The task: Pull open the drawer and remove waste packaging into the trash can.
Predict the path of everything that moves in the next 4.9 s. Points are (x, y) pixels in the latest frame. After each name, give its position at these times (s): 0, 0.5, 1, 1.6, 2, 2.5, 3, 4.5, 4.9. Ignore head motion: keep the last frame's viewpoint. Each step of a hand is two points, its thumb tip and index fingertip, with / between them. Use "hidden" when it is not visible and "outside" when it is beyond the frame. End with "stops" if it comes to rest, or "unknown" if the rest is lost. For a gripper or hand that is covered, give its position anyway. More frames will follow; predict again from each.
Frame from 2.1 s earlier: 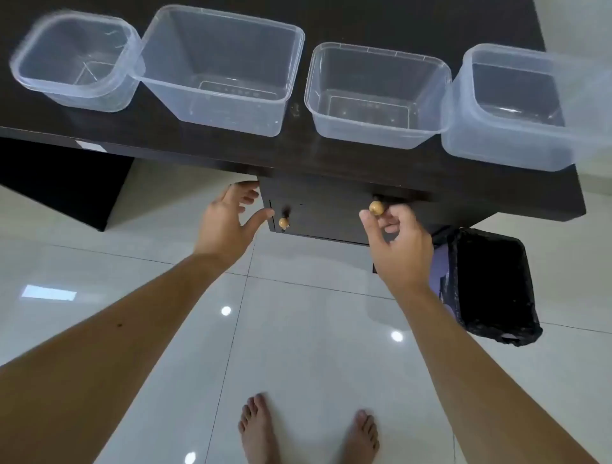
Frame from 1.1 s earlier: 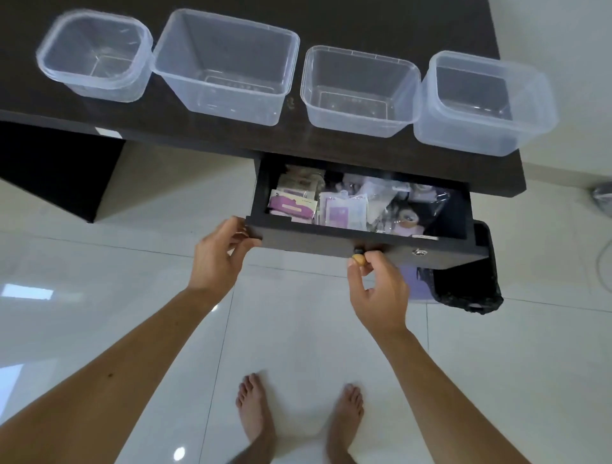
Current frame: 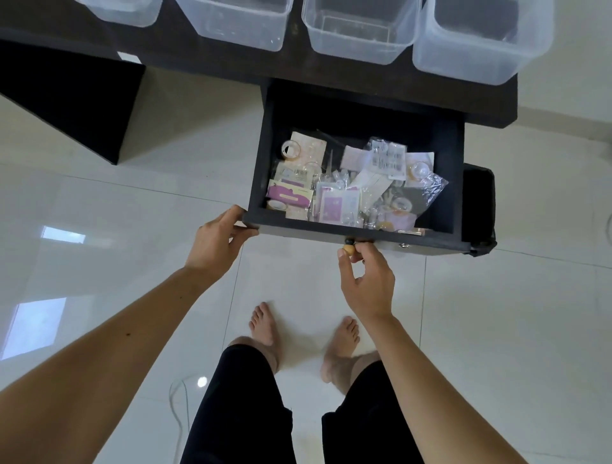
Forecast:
purple and white card packet: (338, 206) (338, 206) (335, 207) (337, 186) (334, 195) (330, 179) (330, 181) (325, 148) (323, 150)
clear wrapper with barcode label: (387, 159) (387, 159) (387, 159) (387, 159) (385, 157) (395, 143) (344, 193) (323, 170) (320, 170)
white backing card: (369, 188) (369, 188) (369, 188) (369, 188) (369, 188) (369, 188) hidden hidden (356, 192)
left hand: (252, 229)/(245, 222) (250, 211)/(232, 196) (323, 182)/(324, 163) (330, 194)/(325, 187) (328, 202)/(327, 188) (327, 188)/(329, 149) (327, 174)/(330, 156) (330, 175)/(320, 154) (316, 174)/(325, 161)
right hand: (345, 252)/(349, 256) (377, 237)/(373, 239) (342, 208)/(353, 187) (365, 177)/(370, 174) (379, 163)/(399, 164) (416, 132)/(422, 132) (353, 175)/(357, 171) (339, 172)/(352, 172) (360, 184)/(377, 168)

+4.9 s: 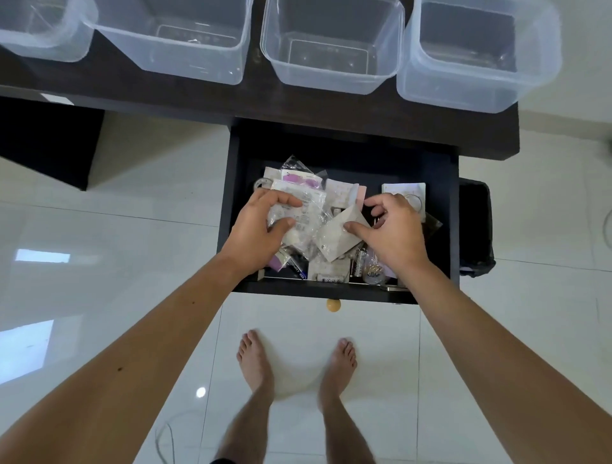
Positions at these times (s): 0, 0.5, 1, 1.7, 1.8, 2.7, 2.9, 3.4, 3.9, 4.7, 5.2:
purple and white card packet: (298, 191) (301, 194) (305, 194) (310, 189) (312, 192) (305, 191) (305, 191) (303, 188) (246, 169) (224, 176) (222, 174)
white backing card: (339, 234) (341, 241) (365, 208) (316, 233) (314, 236) (304, 225) (304, 224) (303, 220) (247, 204) (231, 212) (233, 210)
clear plastic wrapper: hidden hidden hidden hidden hidden (394, 217) (396, 220) (341, 237) (254, 219) (237, 226) (228, 239)
clear plastic bag: hidden hidden hidden hidden hidden hidden hidden hidden (301, 180) (312, 171) (269, 218)
left hand: (292, 220)/(301, 205) (289, 225)/(304, 205) (292, 224)/(307, 203) (309, 231)/(310, 201) (307, 235)/(310, 205) (299, 224)/(309, 203) (297, 223)/(307, 204) (304, 207)/(307, 196) (246, 214)/(244, 183) (232, 218)/(225, 189) (242, 221)/(225, 189)
right hand: (344, 225)/(362, 205) (348, 232)/(360, 213) (374, 201)/(372, 185) (318, 220)/(324, 201) (319, 224)/(326, 206) (382, 227)/(392, 208) (385, 218)/(388, 215) (348, 195)/(344, 193) (323, 197)/(328, 185) (339, 176)/(340, 170) (275, 206)/(276, 198)

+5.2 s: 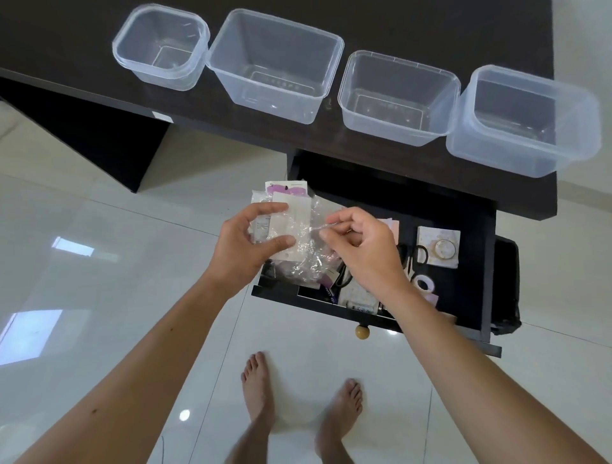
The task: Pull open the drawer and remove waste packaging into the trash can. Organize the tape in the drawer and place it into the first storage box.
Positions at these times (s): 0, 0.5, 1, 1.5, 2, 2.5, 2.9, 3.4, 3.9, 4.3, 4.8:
purple and white card packet: (287, 195) (240, 178) (301, 175) (425, 214) (575, 259) (574, 261) (548, 264) hidden hidden hidden hidden
white backing card: (290, 228) (246, 208) (300, 207) (422, 227) (570, 271) hidden hidden hidden hidden hidden hidden
clear plastic wrapper: (292, 251) (262, 223) (317, 227) hidden hidden hidden hidden hidden hidden hidden hidden
clear plastic bag: (320, 239) (279, 216) (332, 219) hidden hidden hidden hidden hidden hidden hidden hidden
purple card with plastic packet: (317, 268) (312, 269) (376, 237) (442, 264) (577, 309) (584, 301) (554, 294) hidden hidden hidden hidden
left hand: (296, 238)/(286, 208) (249, 222)/(241, 194) (299, 218)/(295, 189) (418, 260)/(416, 226) (542, 292)/(532, 233) (566, 290)/(569, 264) (549, 284)/(538, 260) (531, 281)/(515, 251) (540, 264)/(553, 231) (370, 241)/(378, 222) (333, 250)/(331, 220)
right hand: (326, 230)/(328, 223) (320, 261)/(332, 237) (390, 230)/(392, 229) (449, 255)/(463, 247) (569, 297)/(590, 274) (583, 297)/(603, 285) (553, 290)/(569, 283) (551, 291)/(562, 283) (560, 272)/(576, 257) (436, 261)/(444, 245) (398, 269)/(403, 254)

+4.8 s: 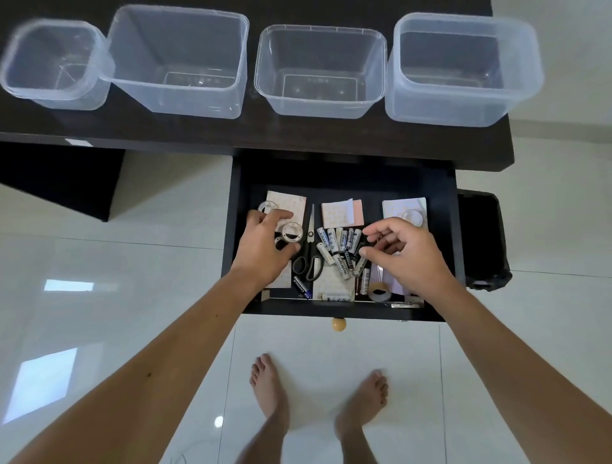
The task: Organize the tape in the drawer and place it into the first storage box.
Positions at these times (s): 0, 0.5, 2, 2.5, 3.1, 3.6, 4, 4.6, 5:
small tape roll: (292, 232) (289, 222) (358, 254) (364, 253) (372, 252) (311, 257) (282, 253) (285, 246) (287, 241)
small tape roll: (412, 218) (413, 221) (398, 212) (411, 216) (417, 227) (401, 271) (390, 278) (390, 257) (385, 249)
small tape roll: (395, 261) (395, 261) (395, 261) (393, 260) (382, 255) (322, 251) hidden hidden hidden
small tape roll: (380, 292) (380, 292) (380, 292) (380, 292) (380, 292) (380, 292) (377, 292) (379, 273) (377, 262)
left hand: (296, 244)/(289, 213) (296, 235)/(289, 212) (367, 266)/(374, 245) (398, 271)/(407, 242) (380, 267)/(389, 242) (317, 264)/(336, 250) (299, 262)/(296, 254) (284, 223)/(252, 199) (283, 219)/(267, 208)
right hand: (363, 252)/(365, 235) (400, 228)/(409, 213) (392, 218)/(403, 202) (415, 229)/(409, 201) (422, 240)/(410, 213) (387, 289)/(382, 282) (377, 294)/(372, 287) (378, 260)/(363, 270) (368, 276)/(362, 260)

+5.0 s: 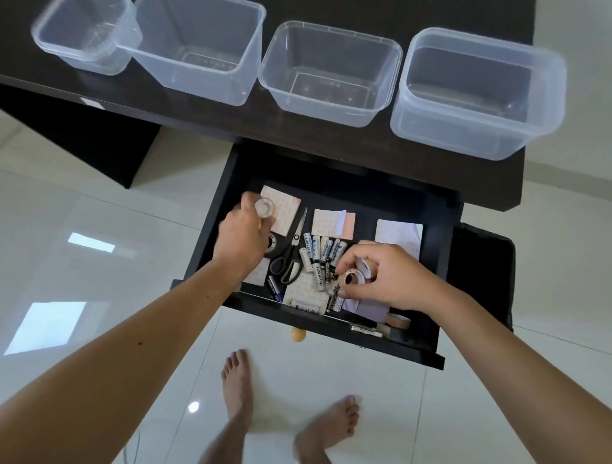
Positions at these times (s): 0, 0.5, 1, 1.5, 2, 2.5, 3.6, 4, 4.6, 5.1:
small tape roll: (264, 208) (289, 218) hidden hidden hidden hidden (188, 220) (181, 216) (169, 208) (101, 158)
small tape roll: (267, 238) (270, 232) hidden hidden hidden hidden (169, 225) (162, 221) (151, 213) hidden
small tape roll: (271, 243) (271, 243) (271, 243) (264, 243) (266, 237) (277, 233) (196, 218) (189, 214) (175, 205) (103, 152)
small tape roll: (227, 266) (227, 266) (227, 266) (227, 266) (227, 266) (227, 266) (227, 266) (226, 265) (230, 264) (148, 176)
small tape roll: (365, 268) (369, 265) (372, 266) (379, 273) hidden hidden hidden hidden hidden hidden
small tape roll: hidden hidden hidden hidden hidden hidden (172, 222) (165, 217) (152, 209) (75, 157)
small tape roll: (352, 279) (361, 267) hidden hidden hidden hidden hidden hidden hidden hidden
small tape roll: (398, 321) (398, 321) (398, 321) (398, 321) (398, 321) (395, 319) (256, 254) (236, 259) (198, 218) (149, 165)
left hand: (271, 216)/(258, 202) (291, 233)/(303, 199) (277, 247)/(265, 230) (277, 251)/(250, 229) (278, 244)/(260, 220) (281, 246)/(281, 218) (202, 232)/(212, 198) (201, 229)/(208, 207) (186, 221)/(192, 200) (122, 172)/(126, 146)
right hand: (339, 291)/(336, 274) (351, 282)/(343, 277) (350, 284)/(349, 277) (357, 297)/(353, 288) (399, 321)/(369, 321) (403, 314)/(380, 319) (245, 277)/(247, 262) (235, 270)/(227, 258) (239, 268)/(233, 255) (151, 197)/(147, 164)

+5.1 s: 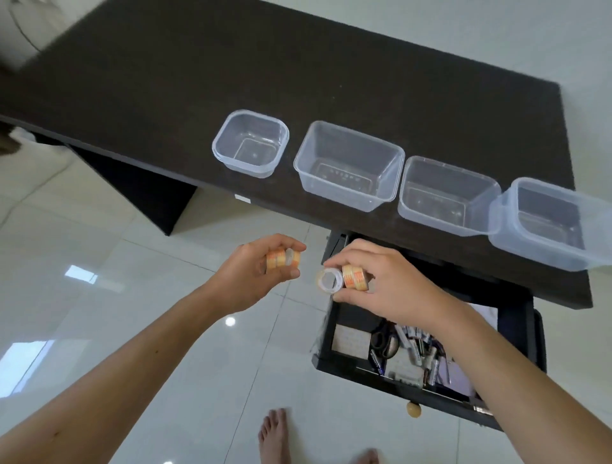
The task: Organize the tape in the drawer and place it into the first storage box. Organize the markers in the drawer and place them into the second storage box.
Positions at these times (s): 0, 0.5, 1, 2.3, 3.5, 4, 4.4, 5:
small tape roll: (281, 258) (226, 126) hidden hidden hidden hidden hidden hidden
small tape roll: (292, 256) (235, 123) hidden hidden hidden hidden hidden hidden
small tape roll: (330, 279) (265, 120) hidden hidden hidden hidden hidden hidden
small tape roll: (272, 260) (218, 130) hidden hidden hidden hidden hidden hidden
small tape roll: (348, 277) (282, 118) hidden hidden hidden hidden hidden hidden
small white battery: hidden hidden hidden hidden (436, 326) (459, 348) (454, 343) (448, 336)
small white battery: hidden hidden hidden hidden (420, 352) (420, 352) (416, 350) (437, 331)
left hand: (298, 270)/(303, 250) (246, 134)/(243, 114) (243, 124)/(237, 104) (412, 320)/(423, 308) (409, 342)/(409, 331) (401, 324)/(411, 318) (407, 331)/(401, 302) (405, 338)/(402, 318)
right hand: (334, 297)/(326, 268) (266, 136)/(263, 113) (246, 134)/(243, 105) (451, 340)/(450, 322) (434, 340)/(434, 319) (432, 363)/(432, 350) (416, 366)/(413, 337) (435, 347)/(438, 323)

